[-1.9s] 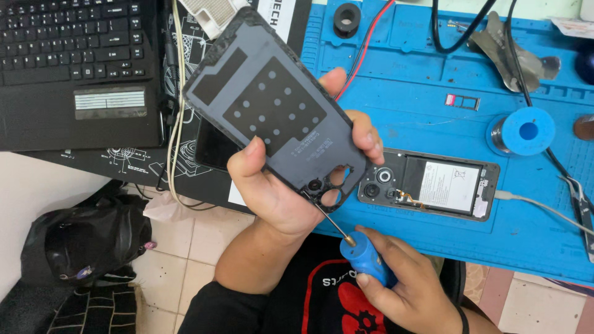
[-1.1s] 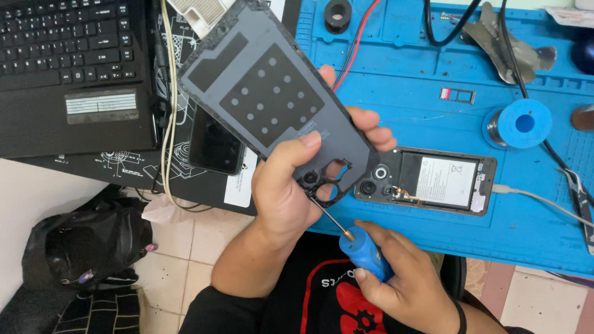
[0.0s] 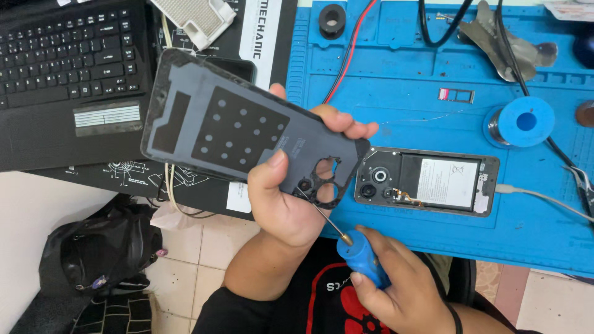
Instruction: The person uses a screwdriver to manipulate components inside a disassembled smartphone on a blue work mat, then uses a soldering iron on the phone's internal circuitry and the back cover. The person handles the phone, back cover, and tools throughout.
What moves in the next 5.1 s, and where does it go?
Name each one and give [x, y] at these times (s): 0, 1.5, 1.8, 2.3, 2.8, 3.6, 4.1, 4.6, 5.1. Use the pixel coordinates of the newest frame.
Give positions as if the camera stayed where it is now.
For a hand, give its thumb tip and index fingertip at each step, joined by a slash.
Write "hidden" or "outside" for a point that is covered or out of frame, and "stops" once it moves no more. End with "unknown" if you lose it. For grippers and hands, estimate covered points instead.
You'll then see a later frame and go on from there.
gray phone back cover: [252, 130] [240, 172] [241, 173] [235, 187] [263, 165] [258, 151] [191, 123] [249, 136] [250, 140]
blue-handled tool with metal shaft: [356, 252] [355, 255] [357, 254] [361, 252] [371, 253] [374, 258] [387, 267] [376, 247] [370, 245]
left hand: [277, 154]/[286, 95] [255, 187]/[265, 126] [252, 184]/[267, 128] [251, 203]/[262, 141] [285, 172]/[257, 99] [265, 157]/[255, 98] [191, 134]/[149, 72] [260, 135]/[222, 74] [256, 139]/[227, 76]
right hand: [356, 276]/[362, 229] [361, 282]/[349, 233] [361, 281]/[353, 230] [362, 278]/[364, 232] [370, 284]/[366, 232] [379, 286]/[367, 247] [394, 295]/[382, 250] [383, 274]/[369, 230] [377, 272]/[367, 228]

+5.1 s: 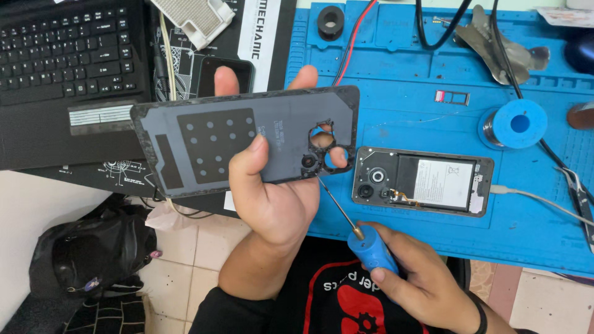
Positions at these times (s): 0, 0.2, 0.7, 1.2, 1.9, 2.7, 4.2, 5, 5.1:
gray phone back cover: [248, 140] [256, 144] [262, 153] [277, 152] [351, 146] [367, 138] [339, 111] [310, 121] [308, 121]
blue-handled tool with metal shaft: [367, 246] [366, 246] [360, 249] [358, 256] [437, 229] [467, 211] [390, 240] [398, 239] [397, 239]
left hand: [254, 139]/[226, 76] [258, 142]/[239, 82] [269, 151]/[254, 99] [296, 150]/[274, 86] [375, 168]/[370, 151] [309, 137]/[375, 131] [340, 160]/[342, 131] [315, 153]/[324, 128] [315, 156]/[324, 130]
right hand: [374, 272]/[363, 229] [373, 272]/[364, 229] [367, 274]/[359, 231] [365, 280]/[358, 236] [437, 261]/[417, 204] [467, 244]/[459, 186] [393, 266]/[392, 217] [399, 263]/[399, 213] [397, 263]/[398, 214]

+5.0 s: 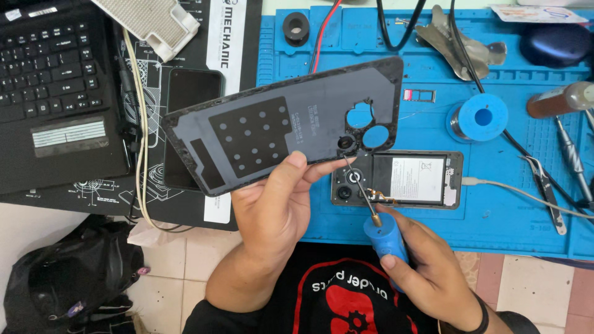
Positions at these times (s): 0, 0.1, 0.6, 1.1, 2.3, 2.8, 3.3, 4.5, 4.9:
gray phone back cover: [286, 125] [284, 126] [275, 130] [272, 134] [282, 134] [280, 141] [271, 146] [261, 144] [244, 144]
left hand: [294, 157]/[301, 131] [294, 160]/[300, 134] [288, 160]/[294, 138] [287, 163]/[294, 144] [299, 149]/[318, 127] [305, 157]/[323, 139] [300, 156]/[317, 140] [279, 149]/[296, 127] [297, 158]/[281, 91]
right hand: [386, 257]/[383, 209] [384, 257]/[382, 209] [387, 255]/[383, 212] [385, 255]/[382, 210] [378, 255]/[373, 213] [380, 251]/[371, 223] [382, 249]/[376, 217] [384, 263]/[387, 223] [381, 265]/[383, 225]

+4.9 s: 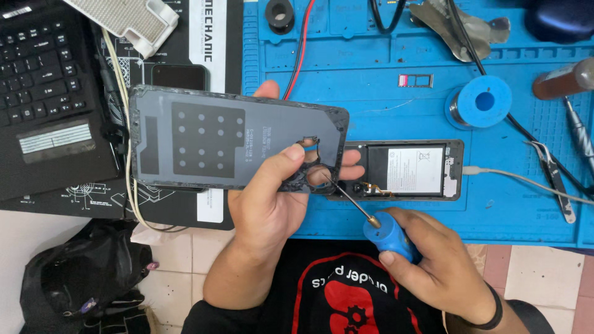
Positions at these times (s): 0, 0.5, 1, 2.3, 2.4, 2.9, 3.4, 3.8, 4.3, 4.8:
gray phone back cover: [236, 140] [230, 143] [229, 147] [231, 120] [231, 120] [235, 122] [230, 123] [233, 120] [238, 118] [240, 115]
blue-handled tool with metal shaft: [385, 232] [384, 233] [383, 231] [366, 243] [364, 245] [363, 248] [364, 252] [366, 252] [370, 256] [376, 257]
left hand: [291, 152]/[272, 83] [292, 158]/[281, 88] [296, 161]/[289, 93] [218, 139]/[314, 132] [219, 139]/[316, 133] [213, 136]/[315, 132] [199, 133]/[310, 128] [200, 131]/[312, 126] [203, 123]/[317, 128] [204, 118]/[316, 118]
right hand: [383, 257]/[385, 216] [384, 258]/[384, 217] [382, 257]/[384, 216] [369, 267]/[364, 231] [367, 268]/[359, 232] [368, 271]/[359, 234] [370, 274]/[361, 237] [373, 277]/[363, 239] [377, 279]/[366, 241] [381, 278]/[370, 243]

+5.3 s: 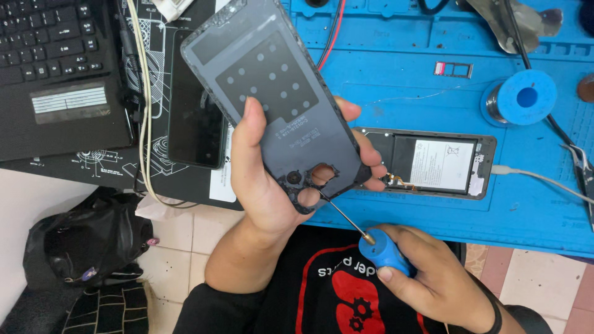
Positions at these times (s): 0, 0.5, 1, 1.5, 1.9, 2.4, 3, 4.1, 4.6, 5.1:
gray phone back cover: [272, 100] [270, 109] [270, 109] [267, 119] [260, 126] [244, 117] [234, 107] [232, 107] [223, 107] [228, 107]
blue-handled tool with metal shaft: [380, 250] [376, 249] [374, 249] [371, 250] [374, 241] [380, 245] [383, 237] [374, 240] [381, 239] [385, 240]
left hand: [241, 104]/[348, 119] [239, 111]/[342, 120] [242, 118]/[346, 128] [239, 125]/[334, 137] [314, 166]/[331, 103] [288, 162]/[321, 110] [226, 129]/[310, 118] [234, 133]/[315, 116] [238, 141]/[313, 114] [236, 139]/[310, 118]
right hand: [383, 272]/[373, 235] [381, 271]/[370, 233] [379, 268]/[369, 232] [374, 270]/[367, 231] [374, 259]/[368, 230] [382, 265]/[375, 227] [384, 256]/[380, 222] [374, 262]/[370, 227] [379, 259]/[377, 226] [383, 261]/[383, 227]

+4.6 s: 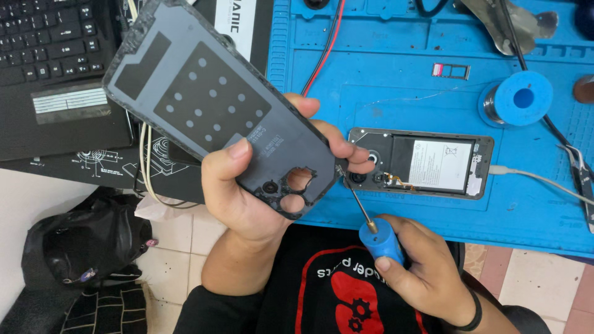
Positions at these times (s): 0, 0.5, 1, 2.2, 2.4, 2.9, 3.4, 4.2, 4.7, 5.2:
gray phone back cover: [223, 108] [228, 108] [226, 101] [230, 107] [230, 110] [210, 107] [216, 107] [253, 105] [278, 117] [278, 115]
blue-handled tool with metal shaft: [380, 239] [384, 241] [372, 246] [369, 246] [369, 244] [376, 250] [377, 246] stops
left hand: [238, 141]/[312, 115] [236, 139]/[309, 119] [236, 134]/[313, 109] [245, 143]/[320, 114] [241, 145]/[321, 117] [220, 147]/[302, 109] [231, 148]/[307, 117] [273, 153]/[350, 133] [294, 161]/[364, 143] [292, 161]/[366, 143]
right hand: [378, 259]/[376, 227] [382, 261]/[382, 227] [375, 268]/[369, 227] [371, 267]/[365, 229] [371, 263]/[367, 225] [379, 272]/[370, 230] [380, 266]/[374, 227] stops

